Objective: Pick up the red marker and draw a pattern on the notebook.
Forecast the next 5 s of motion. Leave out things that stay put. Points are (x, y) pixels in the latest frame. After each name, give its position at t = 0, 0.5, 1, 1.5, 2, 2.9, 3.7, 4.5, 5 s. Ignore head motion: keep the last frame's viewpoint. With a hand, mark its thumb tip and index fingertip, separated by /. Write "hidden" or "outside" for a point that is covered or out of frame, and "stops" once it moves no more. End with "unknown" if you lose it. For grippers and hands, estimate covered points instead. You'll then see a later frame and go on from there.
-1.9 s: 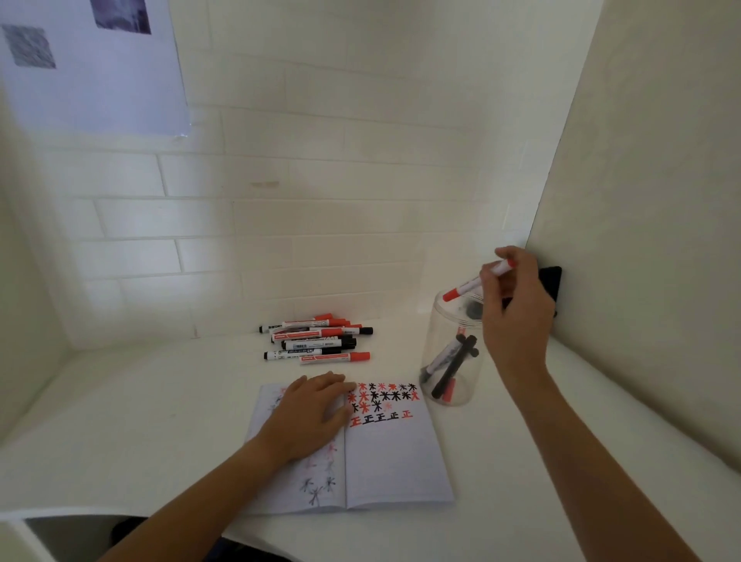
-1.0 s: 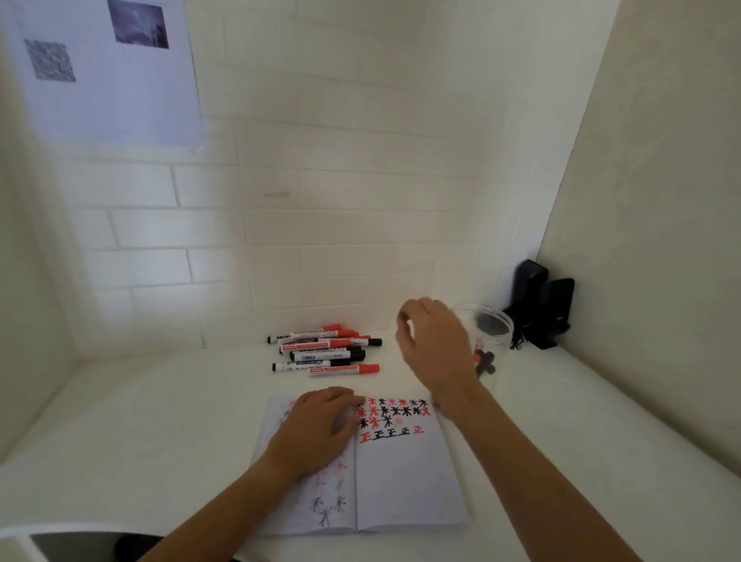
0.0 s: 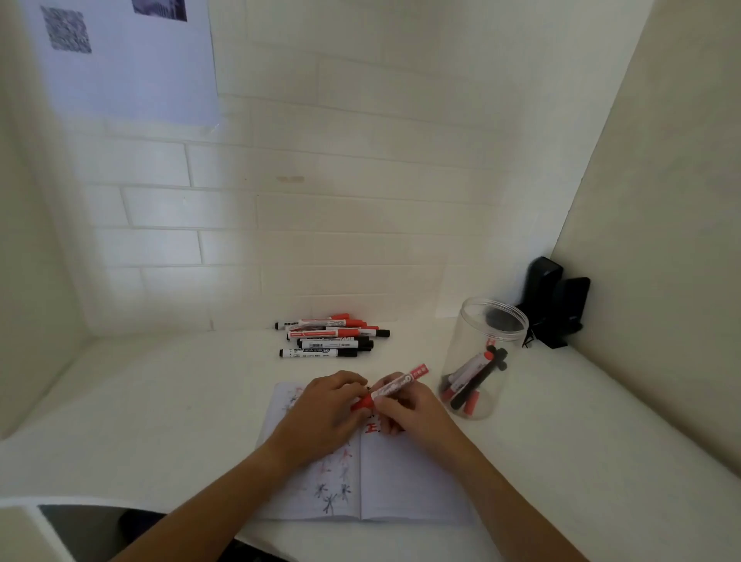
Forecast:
red marker: (391, 387) (389, 409) (375, 413) (406, 391) (413, 402) (442, 396) (467, 411) stops
left hand: (369, 408)/(373, 390) (371, 401)/(370, 403) (360, 402)/(365, 408) (350, 391)/(340, 357) (351, 398)/(345, 377) (374, 439)/(374, 389) (379, 452)/(377, 398) stops
right hand: (375, 395)/(371, 395) (385, 415)/(386, 407) (371, 415)/(367, 400) (408, 404)/(399, 366) (430, 403)/(407, 380) (417, 394)/(418, 389) (434, 406)/(436, 406) (442, 414)/(453, 423) (444, 415)/(453, 423)

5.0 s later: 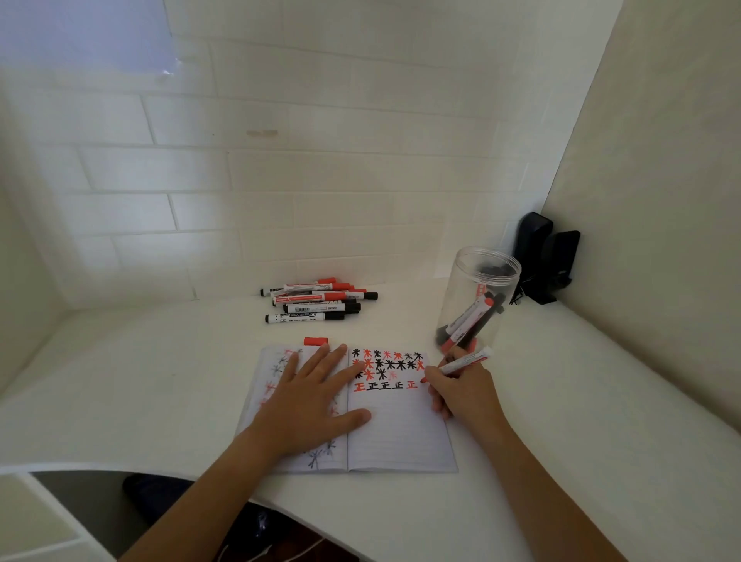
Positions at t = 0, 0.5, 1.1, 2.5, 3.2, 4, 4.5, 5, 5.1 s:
red marker: (457, 365) (459, 364) (463, 364) (464, 363) (449, 360) (413, 377) (395, 367) (394, 374) (393, 375)
red marker cap: (315, 341) (315, 341) (315, 341) (315, 341) (350, 334) (373, 366) hidden hidden hidden
left hand: (366, 409)/(362, 357) (366, 409)/(362, 358) (366, 408)/(362, 358) (366, 408)/(363, 357) (343, 339)/(350, 332) (367, 377)/(370, 356) (368, 374)/(374, 357) (365, 365)/(368, 359) (363, 363)/(366, 358)
right hand: (431, 371)/(440, 378) (436, 372)/(444, 382) (439, 373)/(448, 384) (439, 368)/(447, 381) (422, 357)/(426, 356) (394, 370)/(400, 371) (410, 354)/(389, 357) (394, 382)/(398, 374) (391, 380)/(396, 375)

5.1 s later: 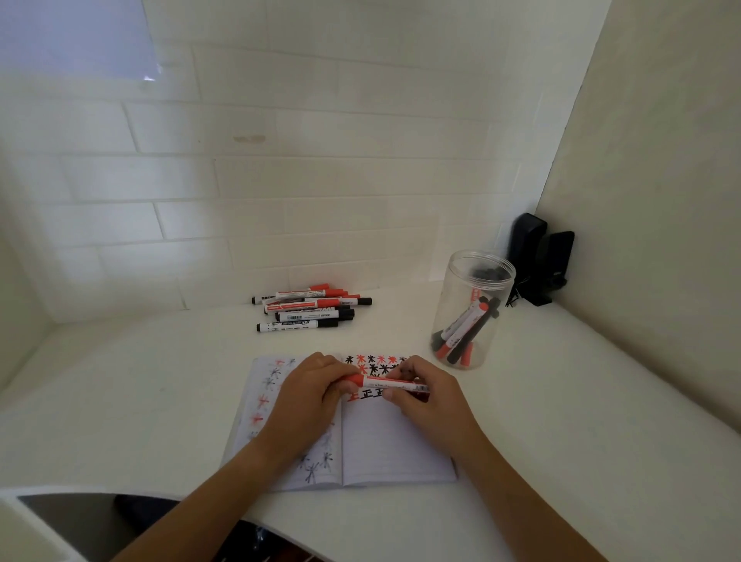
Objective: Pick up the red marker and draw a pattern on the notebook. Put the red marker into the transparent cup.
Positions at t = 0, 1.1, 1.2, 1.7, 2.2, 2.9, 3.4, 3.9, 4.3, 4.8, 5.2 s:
red marker: (388, 384) (501, 245) (499, 246) (462, 323) stops
black marker: (296, 324) (296, 324) (296, 324) (296, 324) (296, 324) (278, 322) (322, 337) (336, 342) (347, 346) stops
black marker: (315, 314) (315, 314) (315, 314) (315, 314) (315, 314) (301, 315) (341, 331) hidden hidden hidden hidden
black marker: (282, 297) (282, 297) (282, 297) (282, 297) (282, 297) (282, 297) (282, 297) (282, 297) (288, 287) (323, 311) (333, 306)
black marker: hidden hidden hidden hidden hidden hidden (314, 325) (326, 328) (309, 322) (328, 333) (335, 334)
black marker: hidden hidden hidden hidden hidden hidden hidden hidden (388, 319) (410, 331) (407, 330)
black marker: hidden hidden hidden hidden hidden hidden hidden hidden hidden (336, 323) (355, 324)
red marker: hidden hidden hidden hidden hidden hidden hidden hidden (381, 300) (404, 316) (402, 315)
red marker: (302, 305) (302, 305) (302, 305) (302, 305) (302, 305) (294, 304) (333, 318) (337, 320) (343, 318) (350, 316) (355, 315)
left hand: (356, 373)/(360, 367) (362, 388)/(358, 356) (358, 391)/(357, 357) (358, 388)/(357, 358) (350, 377)/(355, 358) (347, 375)/(351, 354) (347, 377)/(353, 355) (346, 375)/(349, 356) stops
right hand: (386, 389)/(391, 384) (526, 235)/(542, 209) (519, 230)/(530, 206) (458, 275)/(471, 282) (355, 320)/(342, 306) (284, 329)/(291, 289) (330, 339)/(338, 308) (326, 334)/(334, 302) (304, 305)/(305, 292) (342, 310)/(353, 309) (373, 288)/(373, 286)

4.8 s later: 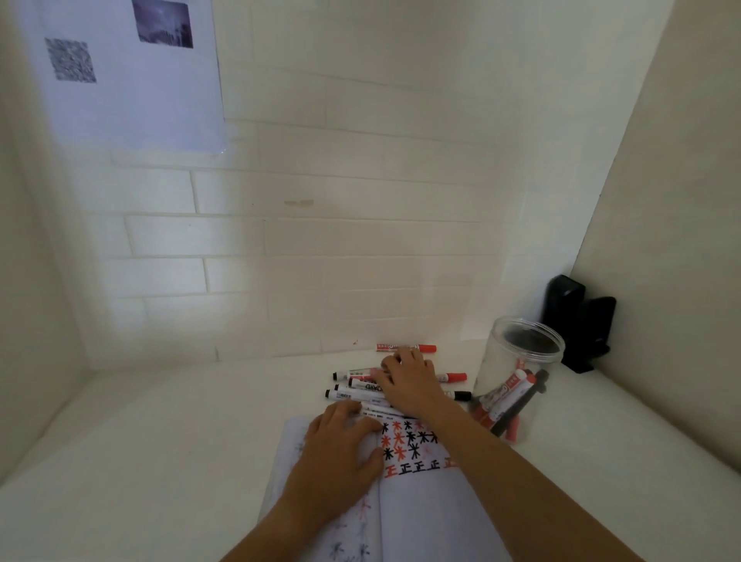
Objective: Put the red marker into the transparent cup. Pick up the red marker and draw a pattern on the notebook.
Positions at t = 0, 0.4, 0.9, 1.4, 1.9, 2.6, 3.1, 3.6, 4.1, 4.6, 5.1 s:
red marker: (406, 349) (396, 351) (398, 346) (422, 431) (409, 452) (417, 451) (449, 423) (470, 450) (487, 451) (433, 461) (436, 470)
black marker: (370, 385) (391, 387) stops
red marker cap: hidden hidden hidden hidden hidden (374, 430) (357, 422) (341, 415) stops
left hand: (384, 446)/(383, 423) (382, 446)/(383, 423) (383, 446)/(384, 421) (384, 437)/(376, 433) (392, 446)/(391, 447) (371, 431)/(373, 423) (355, 436)/(356, 428) (396, 493)/(393, 436) (398, 498)/(399, 437) (398, 500)/(399, 437) (394, 507)/(398, 436)
right hand: (376, 370)/(386, 368) (406, 347)/(405, 344) (412, 351)/(410, 345) (419, 434)/(427, 430) (399, 462)/(400, 450) (410, 447)/(412, 417) (450, 432)/(430, 418) (454, 425)/(437, 433) (458, 445)/(459, 444) (403, 462)/(421, 468) (405, 468)/(423, 477)

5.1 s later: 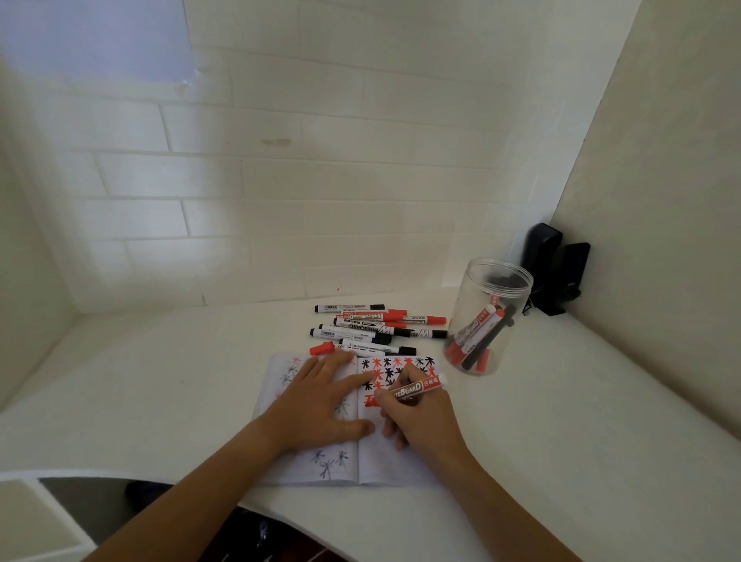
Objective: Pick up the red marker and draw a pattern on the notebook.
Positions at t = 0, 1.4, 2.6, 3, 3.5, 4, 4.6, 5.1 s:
red marker: (408, 390) (412, 393) (412, 395) (426, 387) (418, 386) (418, 381) (396, 386) (395, 386)
red marker cap: (322, 348) (322, 348) (322, 348) (322, 348) (328, 349) (350, 368) hidden hidden
left hand: (370, 424)/(376, 366) (372, 423)/(375, 366) (372, 425)/(374, 365) (373, 409)/(372, 364) (323, 351)/(329, 339) (347, 370)/(352, 361) (359, 383)/(366, 376) (363, 375)/(363, 376)
right hand: (380, 391)/(396, 398) (385, 394)/(398, 403) (390, 401)/(401, 407) (400, 388)/(408, 399) (391, 382)/(401, 394) (400, 369)/(396, 374) (394, 368)/(378, 372) (386, 391)/(394, 382)

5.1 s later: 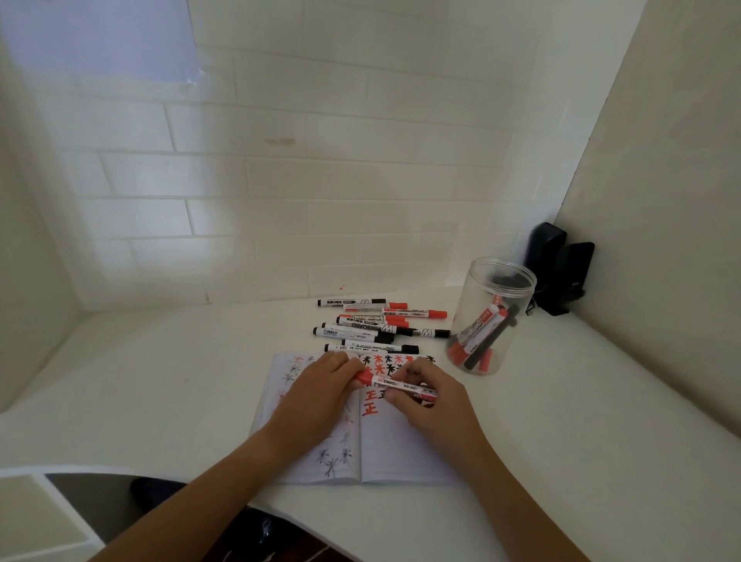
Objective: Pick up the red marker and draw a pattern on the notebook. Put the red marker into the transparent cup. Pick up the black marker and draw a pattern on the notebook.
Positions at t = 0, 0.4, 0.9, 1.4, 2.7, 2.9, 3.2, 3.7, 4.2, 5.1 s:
red marker: (397, 386) (396, 390) (437, 319) (523, 243) (474, 327) stops
black marker: (364, 351) (364, 351) (364, 351) (364, 351) (353, 347) (357, 327) (380, 349) (373, 384) (366, 387) (416, 361)
left hand: (366, 374)/(366, 375) (364, 377)/(364, 382) (362, 378)/(361, 359) (364, 386)/(367, 363) (358, 379)/(361, 359) (358, 378)/(361, 360) (357, 371)/(358, 370) (360, 376)/(360, 382) (356, 383)/(355, 390) (340, 373)/(349, 357)
right hand: (389, 390)/(397, 382) (386, 389)/(398, 389) (450, 305)/(462, 292) (544, 233)/(547, 221) (364, 344)/(367, 340) (365, 336)/(369, 329) (375, 352)/(376, 349) (367, 390)/(371, 377) (360, 391)/(364, 389) (412, 365)/(396, 355)

